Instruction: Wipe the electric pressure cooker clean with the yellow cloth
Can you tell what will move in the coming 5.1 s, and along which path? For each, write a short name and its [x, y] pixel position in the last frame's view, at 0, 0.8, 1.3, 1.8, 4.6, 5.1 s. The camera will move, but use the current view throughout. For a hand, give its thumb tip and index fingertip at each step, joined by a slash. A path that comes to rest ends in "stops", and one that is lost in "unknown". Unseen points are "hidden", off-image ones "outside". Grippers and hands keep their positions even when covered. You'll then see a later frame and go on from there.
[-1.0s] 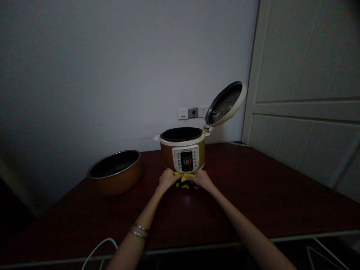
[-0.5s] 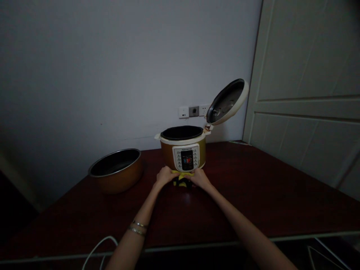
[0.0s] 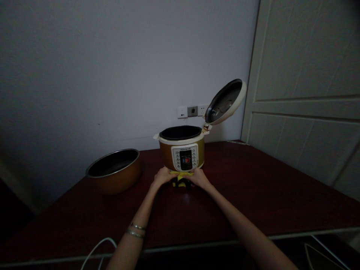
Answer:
yellow and black cloth: [182, 179] [210, 169] [201, 174] [194, 177] hidden [207, 167]
left hand: [178, 175]/[174, 177] [167, 165]/[163, 158] [171, 166]/[163, 155] stops
right hand: [184, 177]/[186, 177] [214, 165]/[214, 162] [199, 176]/[200, 174] [193, 179]/[193, 176] unknown

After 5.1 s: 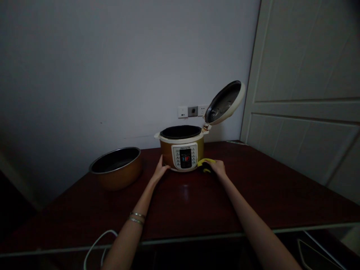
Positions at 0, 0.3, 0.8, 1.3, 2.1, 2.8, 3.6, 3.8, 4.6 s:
yellow and black cloth: [206, 165] [191, 181] [173, 175] [178, 176] [216, 146] [200, 163] [191, 132] [185, 126] [186, 133]
left hand: [169, 166]/[163, 153] [166, 164]/[162, 155] [168, 170]/[167, 173] [176, 171]/[173, 175] [156, 148]/[156, 144] unknown
right hand: [205, 161]/[204, 162] [190, 176]/[190, 176] [173, 171]/[172, 168] [178, 173]/[177, 172] [216, 147]/[219, 148] [207, 170]/[200, 165] [198, 138]/[194, 129] [191, 133]/[187, 121] [188, 133]/[186, 127]

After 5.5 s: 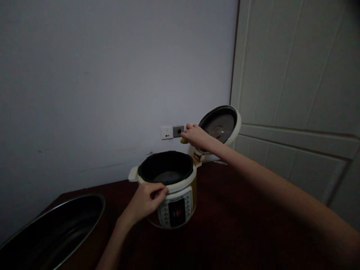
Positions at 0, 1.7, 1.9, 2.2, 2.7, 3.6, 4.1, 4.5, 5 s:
yellow and black cloth: [184, 140] hidden hidden hidden [195, 157] hidden hidden [211, 167] [200, 172]
left hand: [166, 190]/[168, 198] [172, 194]/[161, 198] [172, 193]/[161, 198] [169, 191]/[162, 198] [168, 189]/[161, 199] [166, 187]/[157, 199] stops
right hand: [189, 139]/[186, 141] [191, 155]/[188, 154] [193, 156]/[190, 155] [193, 157]/[192, 159] [194, 153]/[193, 152] [190, 155]/[189, 157] [204, 177]/[201, 181] [209, 165]/[206, 162] [202, 176]/[198, 170]

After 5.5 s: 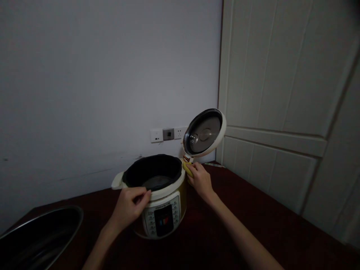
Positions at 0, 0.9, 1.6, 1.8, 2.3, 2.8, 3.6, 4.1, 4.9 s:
yellow and black cloth: [188, 169] [196, 174] [189, 187] [184, 206] [189, 210] [188, 203] [134, 216] [189, 202] [117, 172]
left hand: [150, 191]/[140, 206] [150, 191]/[142, 206] [150, 190]/[141, 206] [150, 190]/[142, 205] [150, 190]/[142, 206] [149, 190]/[142, 206] [112, 178]/[117, 179] [114, 181]/[118, 179] [110, 183]/[116, 182]
right hand: [188, 172]/[185, 165] [197, 174]/[194, 167] [190, 185]/[184, 176] [189, 206]/[180, 195] [189, 210]/[183, 202] [187, 203]/[184, 197] [140, 219]/[139, 213] [188, 199]/[184, 194] [116, 170]/[108, 169]

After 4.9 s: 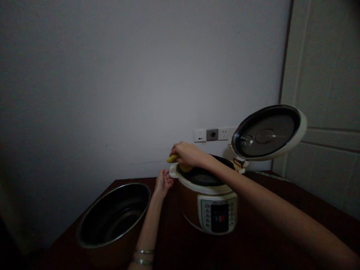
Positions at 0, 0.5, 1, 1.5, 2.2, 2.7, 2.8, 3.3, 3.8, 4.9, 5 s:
yellow and black cloth: [178, 161] [174, 166] [177, 164] [169, 177] [172, 177] [173, 177] [170, 174] [236, 223] outside [244, 240] [248, 230]
right hand: [178, 159]/[171, 158] [174, 166]/[171, 164] [175, 163]/[172, 160] [172, 175]/[167, 174] [169, 177]/[166, 172] [170, 179]/[166, 173] [166, 172]/[165, 167] [223, 216]/[222, 208] outside/[250, 267] [240, 233]/[242, 233] [242, 228]/[245, 230]

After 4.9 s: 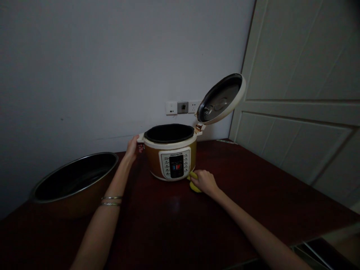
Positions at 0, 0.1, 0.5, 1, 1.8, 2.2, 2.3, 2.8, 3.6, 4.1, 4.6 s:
yellow and black cloth: [194, 182] [198, 176] [195, 179] [188, 186] [199, 166] [197, 172] [193, 182] [156, 195] [151, 178] [146, 184] [141, 185]
right hand: [192, 178]/[194, 178] [194, 175]/[197, 176] [192, 176]/[194, 178] [188, 181]/[190, 181] [199, 164]/[197, 161] [197, 170]/[195, 167] [193, 180]/[188, 176] [159, 199]/[156, 197] [151, 185]/[149, 186] [145, 180]/[145, 177] [144, 194]/[145, 184]

